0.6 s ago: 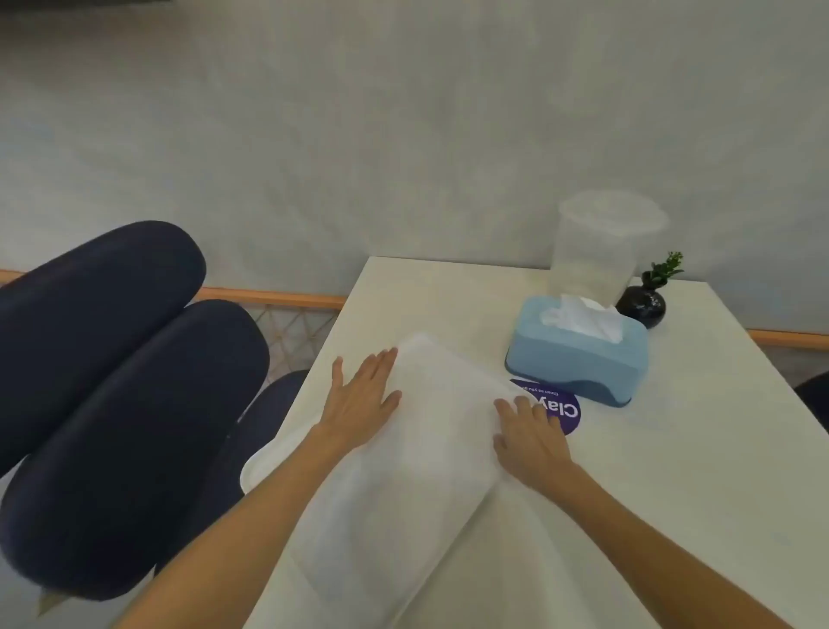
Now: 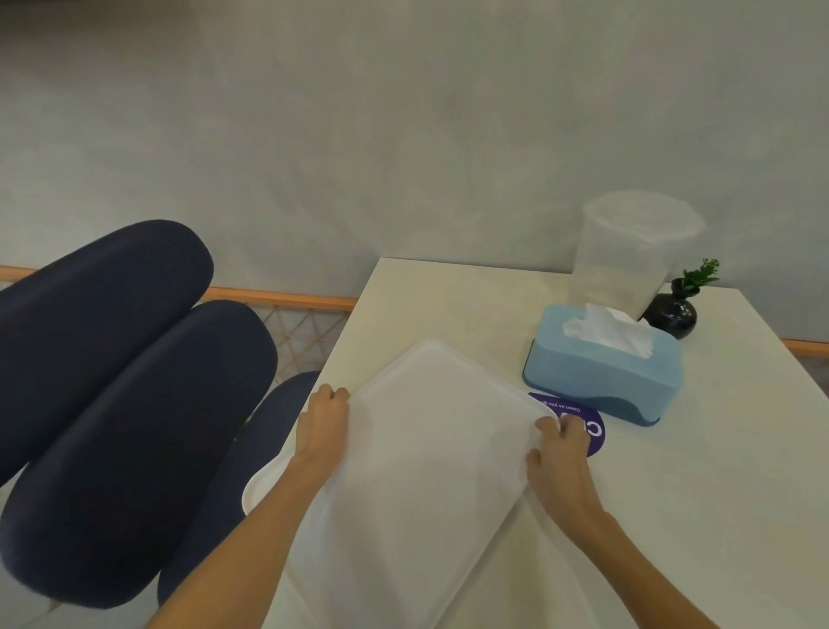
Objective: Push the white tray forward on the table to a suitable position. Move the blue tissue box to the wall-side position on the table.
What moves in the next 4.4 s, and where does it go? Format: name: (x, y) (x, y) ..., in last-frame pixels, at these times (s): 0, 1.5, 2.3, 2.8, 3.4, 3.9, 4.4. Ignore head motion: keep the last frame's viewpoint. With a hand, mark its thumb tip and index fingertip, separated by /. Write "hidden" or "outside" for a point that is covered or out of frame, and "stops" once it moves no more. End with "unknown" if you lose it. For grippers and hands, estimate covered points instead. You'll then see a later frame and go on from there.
white plastic tray: (404, 486) (380, 485) (375, 499) (403, 477) stops
blue tissue box: (604, 363) (604, 363) (604, 363) (604, 363) (613, 363) (612, 361) (508, 305)
left hand: (339, 411)/(343, 396) (294, 440)/(297, 434) (297, 449)/(298, 440) (402, 375)/(396, 359) (570, 335)/(539, 338) (573, 332)/(548, 347) (477, 277)/(455, 295)
right hand: (535, 450)/(542, 421) (490, 406)/(493, 395) (499, 418)/(502, 413) (573, 347)/(573, 334) (667, 350)/(674, 365) (650, 347)/(652, 355) (545, 293)/(549, 298)

